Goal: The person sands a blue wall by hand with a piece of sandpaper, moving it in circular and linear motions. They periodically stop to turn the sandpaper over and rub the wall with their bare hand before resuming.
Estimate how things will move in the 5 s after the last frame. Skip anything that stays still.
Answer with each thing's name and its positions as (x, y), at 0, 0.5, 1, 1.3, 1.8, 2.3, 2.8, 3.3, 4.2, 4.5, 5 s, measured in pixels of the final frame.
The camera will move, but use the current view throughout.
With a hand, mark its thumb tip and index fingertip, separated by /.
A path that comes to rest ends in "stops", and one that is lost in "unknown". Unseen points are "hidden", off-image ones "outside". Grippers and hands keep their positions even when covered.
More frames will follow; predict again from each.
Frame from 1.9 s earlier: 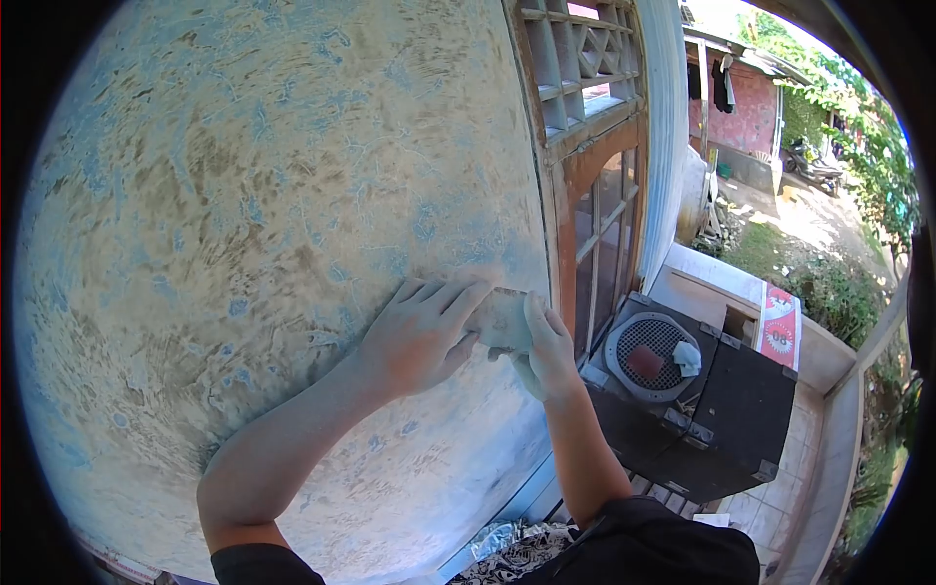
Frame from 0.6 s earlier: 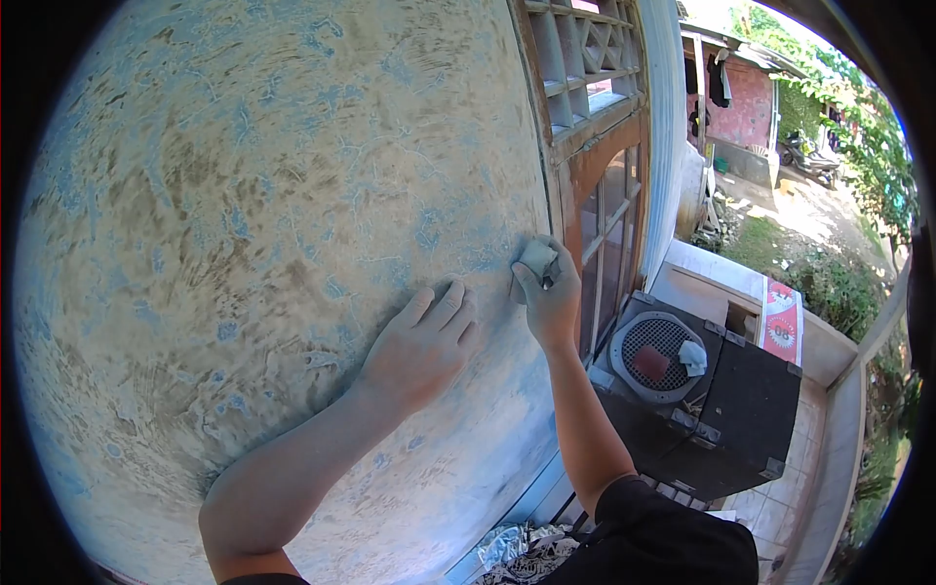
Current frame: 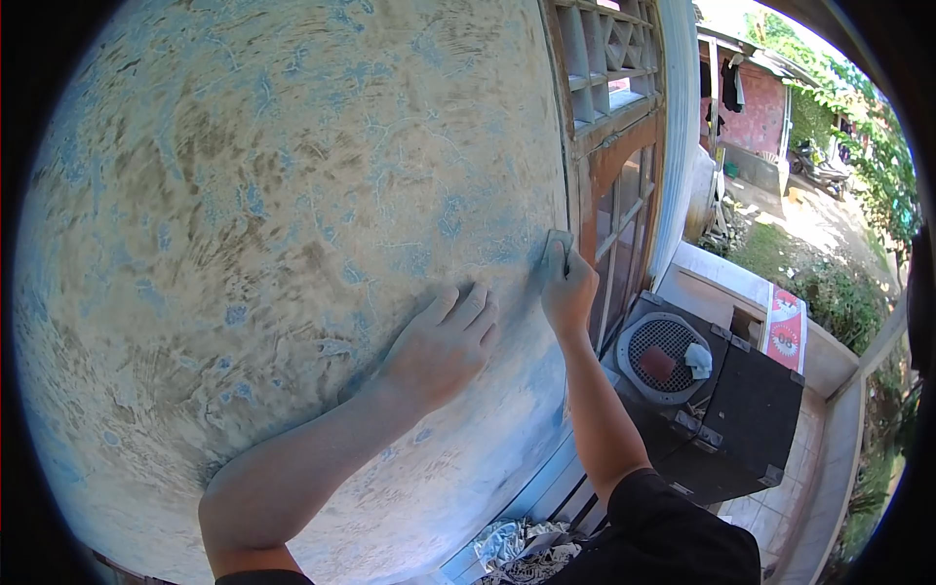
folded grey sandpaper: (559, 244) (570, 230) (572, 239) (575, 236) (575, 236) (576, 231) (556, 251) (550, 251) (541, 272) (564, 245) (563, 236)
left hand: (475, 344)/(479, 318) (475, 332)/(479, 311) (477, 329)/(478, 307) (476, 330)/(481, 307) (472, 325)/(498, 270) unknown
right hand: (554, 242)/(550, 261) (565, 222)/(554, 247) (565, 230)/(551, 257) (572, 225)/(557, 249) (568, 233)/(557, 258) (569, 225)/(560, 245) (556, 242)/(550, 259) (543, 245)/(539, 265) (532, 267)/(532, 286) (556, 241)/(548, 261) (559, 228)/(546, 251)

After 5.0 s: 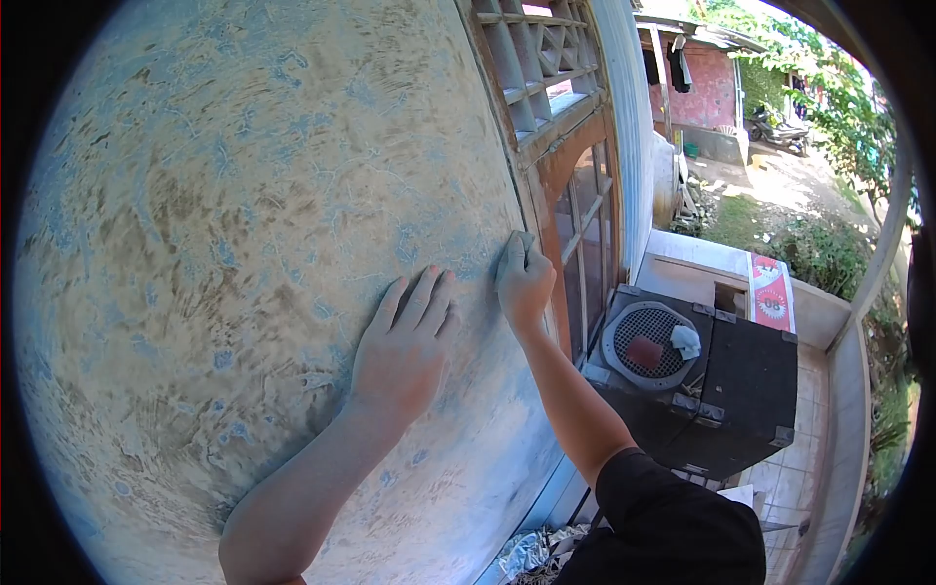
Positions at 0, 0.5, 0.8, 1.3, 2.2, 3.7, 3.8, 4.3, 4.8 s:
folded grey sandpaper: (522, 244) (524, 262) (527, 269) (516, 281) (504, 276) (556, 475) (560, 480) (559, 472) (575, 465)
left hand: (440, 344)/(447, 304) (437, 341)/(440, 307) (433, 349)/(437, 317) (436, 353)/(433, 320) (445, 345)/(443, 317) (545, 466)/(559, 467) (546, 472)/(559, 469) (560, 468)/(563, 465) (569, 458)/(570, 469)
right hand: (516, 238)/(508, 261) (515, 264)/(513, 270) (515, 269)/(538, 253) (504, 281)/(507, 275) (502, 304)/(489, 269) (560, 473)/(570, 470) (565, 465)/(574, 462) (577, 456)/(581, 460) (580, 448)/(578, 447)

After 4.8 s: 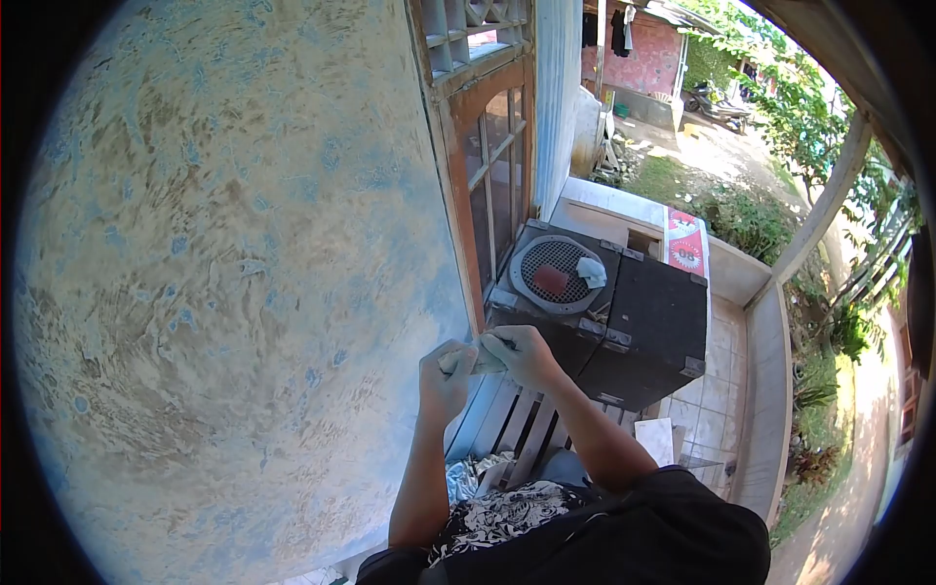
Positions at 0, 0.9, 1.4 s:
folded grey sandpaper: (480, 357) (464, 356) (454, 359)
left hand: (473, 347)/(475, 360) (461, 355)/(476, 352) (452, 369)/(462, 373)
right hand: (483, 341)/(482, 343) (467, 366)/(460, 359) (466, 371)/(459, 359)

